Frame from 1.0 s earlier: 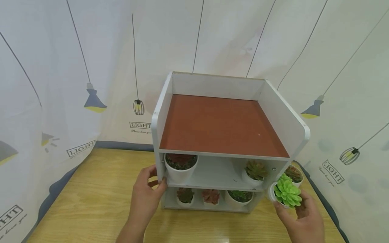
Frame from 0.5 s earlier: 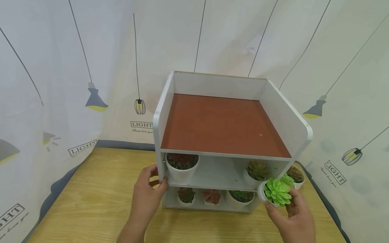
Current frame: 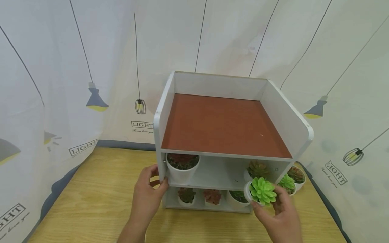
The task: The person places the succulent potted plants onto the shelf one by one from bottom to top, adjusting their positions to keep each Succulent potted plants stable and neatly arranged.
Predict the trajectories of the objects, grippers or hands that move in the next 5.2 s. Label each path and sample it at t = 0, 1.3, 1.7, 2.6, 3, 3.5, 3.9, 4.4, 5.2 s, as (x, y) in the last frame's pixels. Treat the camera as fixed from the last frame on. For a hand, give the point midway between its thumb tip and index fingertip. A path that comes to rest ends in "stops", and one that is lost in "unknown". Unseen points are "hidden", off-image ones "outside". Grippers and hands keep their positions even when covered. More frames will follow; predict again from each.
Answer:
small green succulent in small white pot: (260, 192) (231, 188) (228, 185) (225, 179) (223, 176) (223, 173) stops
right hand: (254, 187) (226, 183) (224, 181) (224, 180) (226, 180) (226, 184) (227, 184) (228, 185) (249, 186)

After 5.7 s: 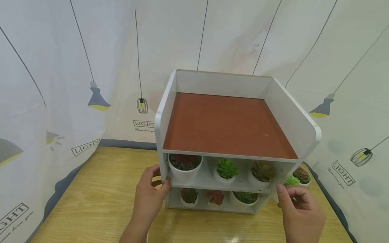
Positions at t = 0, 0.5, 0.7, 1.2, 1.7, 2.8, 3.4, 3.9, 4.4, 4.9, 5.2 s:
right hand: (278, 185) (294, 179) (298, 177) (299, 174) (293, 176) (285, 181) (281, 184) stops

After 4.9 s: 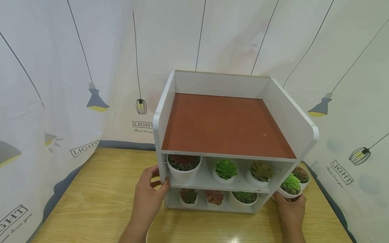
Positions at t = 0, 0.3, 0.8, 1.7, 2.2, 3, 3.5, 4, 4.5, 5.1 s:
green succulent in tall white pot with pebbles: (289, 188) (289, 187) (290, 187) (294, 184) (297, 182) (304, 180) (314, 180) (325, 183) (332, 187) (327, 187)
right hand: (282, 184) (282, 184) (283, 183) (284, 178) (285, 177) (295, 174) (305, 176) (317, 178) (321, 182) (317, 181)

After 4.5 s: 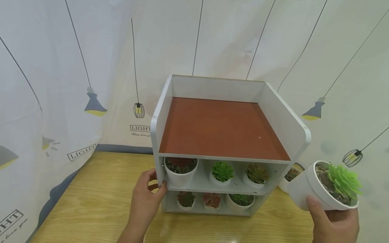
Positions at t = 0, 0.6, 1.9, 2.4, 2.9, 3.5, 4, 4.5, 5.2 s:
green succulent in tall white pot with pebbles: (325, 187) (320, 187) (256, 156) (233, 142) (214, 129) (199, 120) (196, 119) (192, 120) (192, 120)
right hand: (315, 183) (311, 182) (252, 156) (229, 145) (212, 134) (199, 123) stops

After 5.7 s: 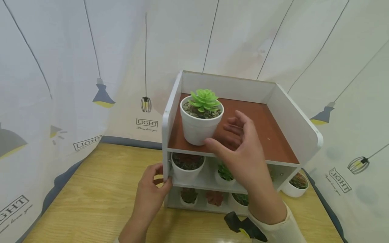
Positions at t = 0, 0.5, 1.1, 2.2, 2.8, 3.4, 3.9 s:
right hand: (221, 125) (249, 135) (283, 157) (309, 175) (304, 173) (301, 171) (299, 174)

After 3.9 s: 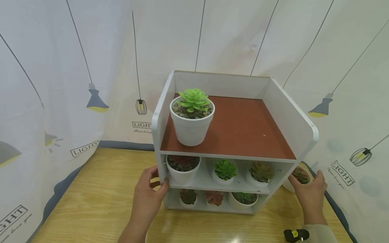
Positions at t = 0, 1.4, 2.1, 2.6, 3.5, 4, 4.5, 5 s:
orange-green succulent in wide white pot: (298, 177) (297, 176) (297, 176) (297, 176) (299, 176) (300, 176) (302, 177) (306, 180)
right hand: (300, 169) (294, 172) (292, 172) (293, 172) (294, 171) (294, 170) (298, 170) (302, 172)

